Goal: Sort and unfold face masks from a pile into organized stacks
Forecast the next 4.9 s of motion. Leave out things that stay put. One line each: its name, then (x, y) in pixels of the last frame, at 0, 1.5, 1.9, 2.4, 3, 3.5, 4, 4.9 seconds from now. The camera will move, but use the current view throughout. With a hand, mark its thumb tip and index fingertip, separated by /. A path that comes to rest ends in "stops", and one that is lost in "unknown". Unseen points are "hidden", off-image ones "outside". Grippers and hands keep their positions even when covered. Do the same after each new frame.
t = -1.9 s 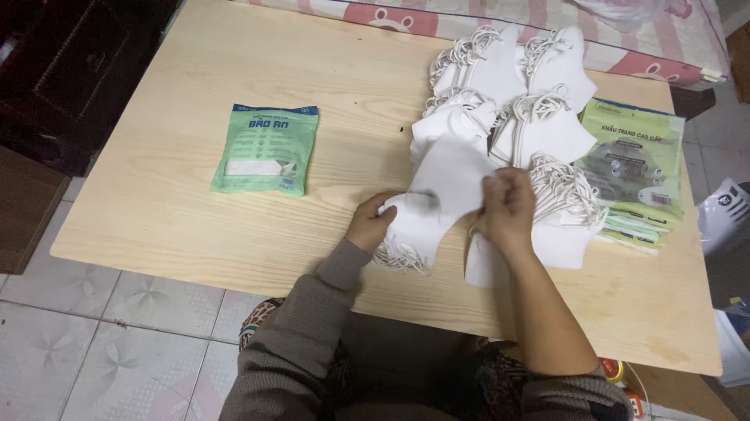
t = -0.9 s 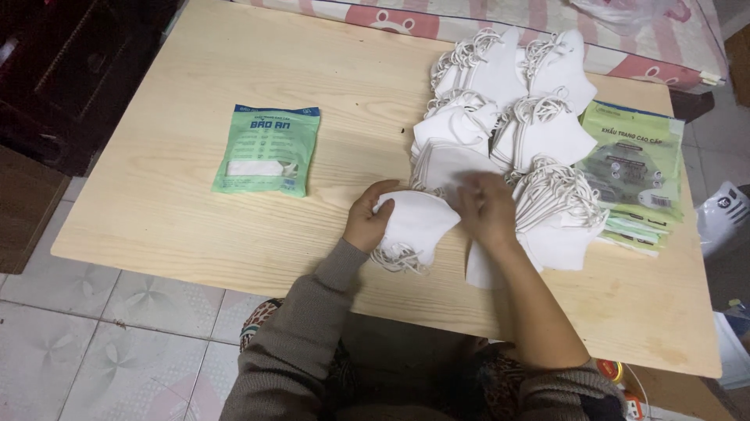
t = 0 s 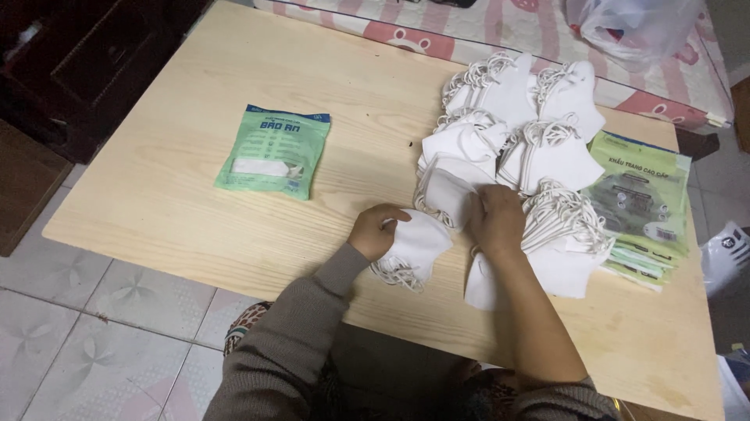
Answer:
white face mask: (451, 194) (429, 233) (422, 237) (420, 233) hidden hidden hidden hidden
white face mask: hidden (462, 181) (462, 181) (462, 181) (450, 186) (454, 206) (420, 237) hidden
white face mask: hidden hidden hidden hidden hidden hidden (457, 181) (425, 230)
left hand: (393, 218)/(409, 216) (397, 200)/(407, 201) (404, 205)/(414, 205) (402, 205)/(409, 202) (397, 204)/(405, 205) (394, 205)/(401, 206) (394, 202)/(403, 201) (390, 196)/(400, 200)
right hand: (476, 195)/(480, 193) (457, 218)/(462, 215) (454, 218)/(457, 218) (449, 213)/(450, 213) (474, 195)/(485, 191) (485, 195)/(496, 188) (444, 221)/(450, 215) (454, 213)/(460, 208)

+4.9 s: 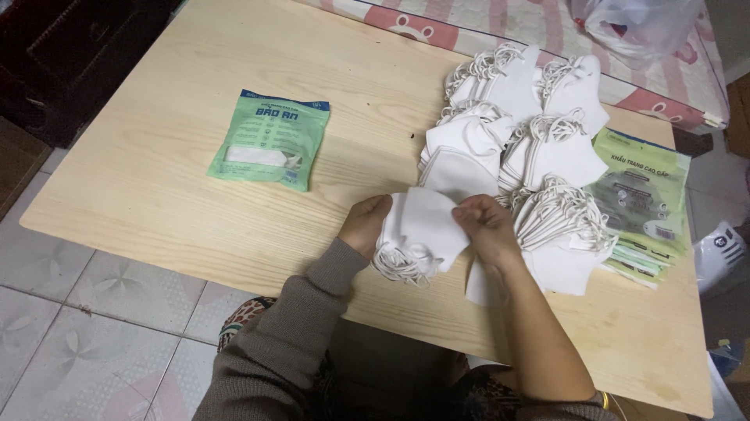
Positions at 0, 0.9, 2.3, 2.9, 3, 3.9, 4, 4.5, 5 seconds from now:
stack of white face masks: (414, 243) (418, 241) (416, 240) (416, 243) (416, 242) (409, 249) (406, 257) (415, 247) (416, 241)
white face mask: (461, 175) (446, 185) (444, 180) (449, 183) (449, 182) (451, 200) (435, 225) (421, 236) hidden
white face mask: hidden hidden hidden hidden hidden hidden (449, 176) (449, 176) (465, 175)
left hand: (391, 192)/(401, 196) (402, 204)/(407, 205) (401, 205)/(406, 202) (401, 207)/(407, 202) (400, 207)/(407, 202) (395, 218)/(406, 208) (398, 203)/(404, 199) stops
right hand: (457, 211)/(463, 206) (471, 196)/(479, 187) (463, 200)/(477, 179) (482, 192)/(484, 177) (477, 193)/(482, 178) (480, 190)/(488, 184) (455, 206)/(464, 196) (460, 197)/(474, 188) (491, 180)/(491, 174)

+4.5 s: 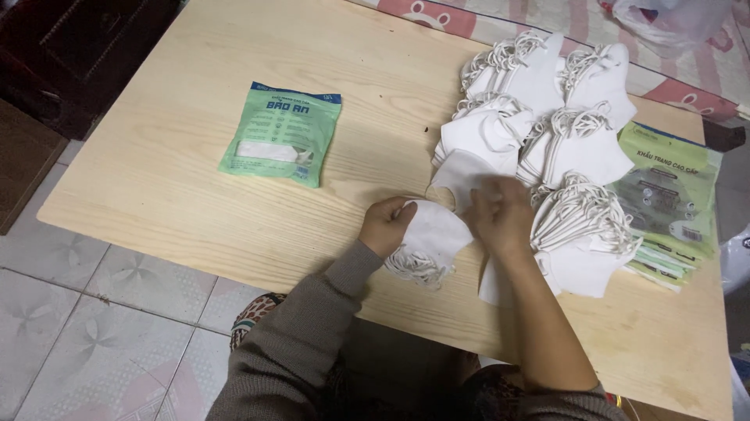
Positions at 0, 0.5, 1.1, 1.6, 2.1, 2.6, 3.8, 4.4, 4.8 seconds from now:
stack of white face masks: (428, 242) (433, 235) (442, 244) (432, 237) (446, 197) (470, 179) (491, 177) stops
white face mask: (459, 175) (482, 171) (442, 227) (398, 171) (381, 174) (430, 233) (431, 236) (433, 236) (425, 235)
white face mask: hidden hidden hidden hidden hidden hidden (475, 193) (476, 194) (490, 197)
left hand: (413, 199)/(421, 202) (414, 195)/(419, 193) (412, 195)/(421, 194) (364, 158)/(368, 156) (341, 156)/(349, 155) (417, 203)/(424, 202) stops
right hand: (475, 192)/(491, 182) (509, 175)/(508, 168) (457, 207)/(461, 210) (437, 206)/(441, 193) (453, 210)/(481, 172) (470, 197)/(489, 165) (488, 191)/(493, 181) (487, 192)/(492, 192) (513, 186)/(528, 179)

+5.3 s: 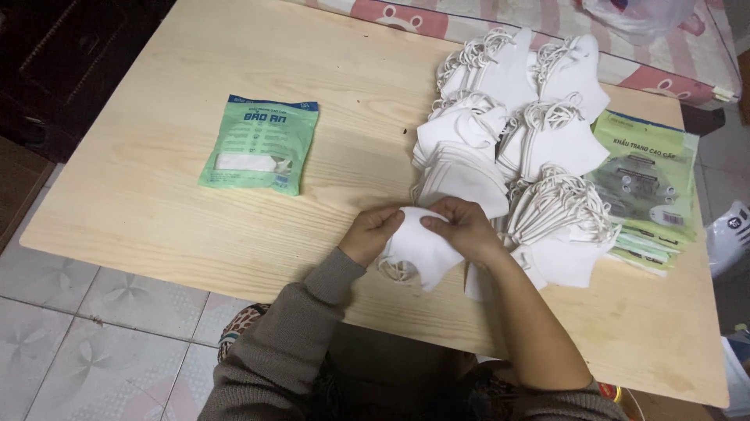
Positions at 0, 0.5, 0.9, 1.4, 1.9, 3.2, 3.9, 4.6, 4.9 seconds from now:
white face mask: (471, 186) (471, 186) (459, 191) (460, 213) (422, 239) hidden hidden hidden hidden
white face mask: hidden hidden hidden hidden (464, 184) (446, 201) (431, 242) hidden hidden
right hand: (426, 220)/(429, 213) (461, 186)/(466, 173) (472, 192)/(482, 178) (491, 187)/(489, 180) (435, 211)/(434, 209) (465, 199)/(466, 194) (444, 223)/(442, 211) (447, 201)/(452, 187) (465, 199)/(475, 186)

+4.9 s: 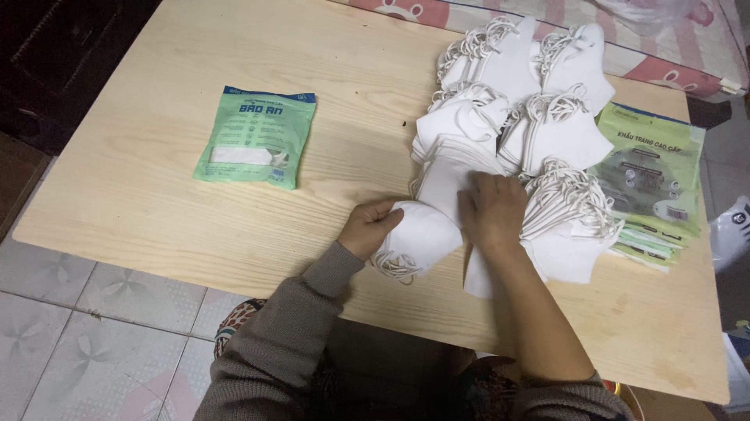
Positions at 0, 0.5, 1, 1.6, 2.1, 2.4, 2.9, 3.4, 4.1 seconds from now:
white face mask: (450, 184) (462, 186) (423, 230) hidden hidden hidden hidden hidden hidden
white face mask: hidden hidden (460, 178) (450, 184) (449, 188) (452, 212) (425, 233) hidden hidden
white face mask: hidden hidden hidden hidden hidden hidden (466, 176) (466, 176) (454, 186)
right hand: (465, 193)/(475, 180) (493, 176)/(501, 168) (437, 212)/(442, 209) (465, 190)/(472, 177) (475, 183)/(479, 176) (478, 189)/(480, 181) (440, 213)/(441, 208) (426, 221)/(439, 192) (471, 192)/(484, 173)

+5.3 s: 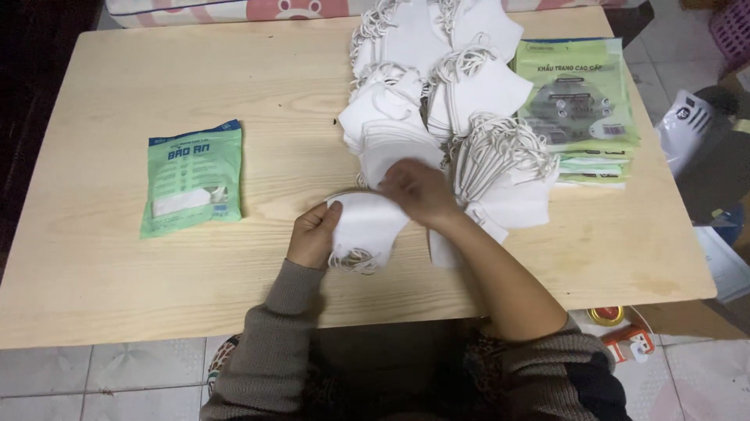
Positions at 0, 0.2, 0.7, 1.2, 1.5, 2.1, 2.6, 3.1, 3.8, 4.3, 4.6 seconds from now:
white face mask: (398, 160) (398, 160) (389, 174) (390, 193) (370, 222) hidden hidden hidden hidden hidden hidden
white face mask: hidden hidden hidden hidden (398, 161) (391, 169) (395, 176) (396, 176) (413, 165) (373, 214) (371, 218)
right hand: (381, 186)/(385, 175) (417, 171)/(423, 142) (415, 169)/(420, 161) (422, 159)/(422, 154) (394, 190)/(394, 185) (414, 177)/(421, 160) (414, 180)/(425, 171) (418, 175)/(422, 170) (454, 138)/(460, 137) (398, 182)/(402, 183) (394, 187)/(398, 185)

